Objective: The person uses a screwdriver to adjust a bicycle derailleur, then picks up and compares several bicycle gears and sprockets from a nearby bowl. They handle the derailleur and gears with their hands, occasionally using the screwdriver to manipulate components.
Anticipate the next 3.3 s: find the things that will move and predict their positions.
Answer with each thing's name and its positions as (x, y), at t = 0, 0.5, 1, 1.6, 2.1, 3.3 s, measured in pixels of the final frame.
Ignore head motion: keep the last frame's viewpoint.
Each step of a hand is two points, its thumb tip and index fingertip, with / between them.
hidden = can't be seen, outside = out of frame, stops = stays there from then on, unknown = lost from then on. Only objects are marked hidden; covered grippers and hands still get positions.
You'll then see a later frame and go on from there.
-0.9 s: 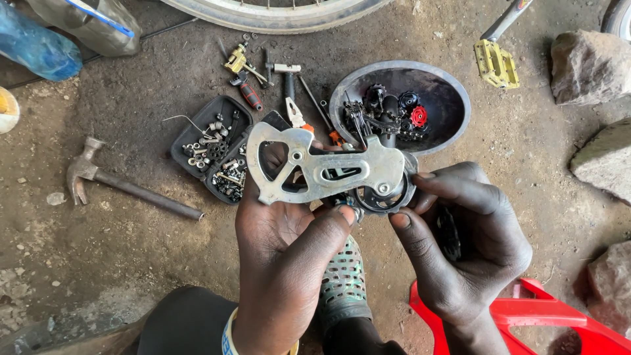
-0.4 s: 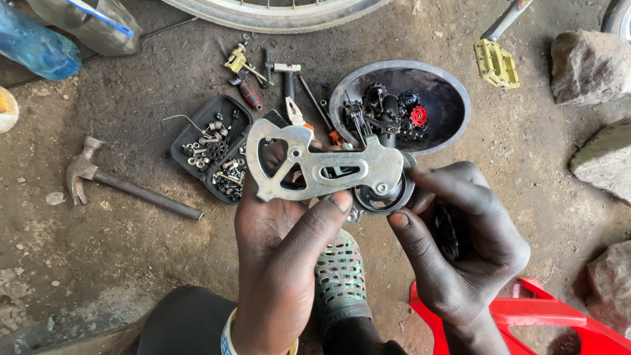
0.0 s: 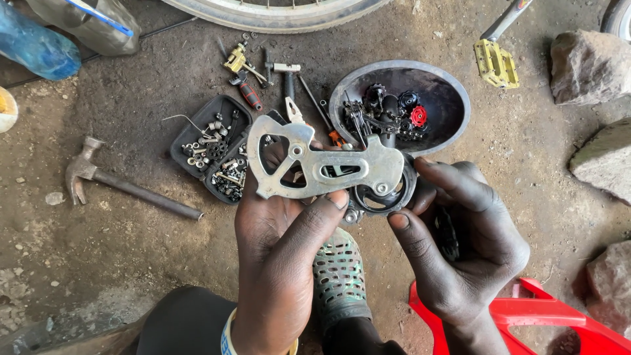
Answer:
left hand: (339, 194)/(315, 132) (340, 198)/(314, 132) (335, 194)/(314, 130) (337, 189)/(312, 125) (338, 188)/(311, 122) (335, 188)/(294, 115)
right hand: (395, 215)/(426, 163) (395, 215)/(421, 174) (395, 216)/(432, 197) (395, 214)/(437, 175) (404, 217)/(433, 167) (394, 218)/(414, 162)

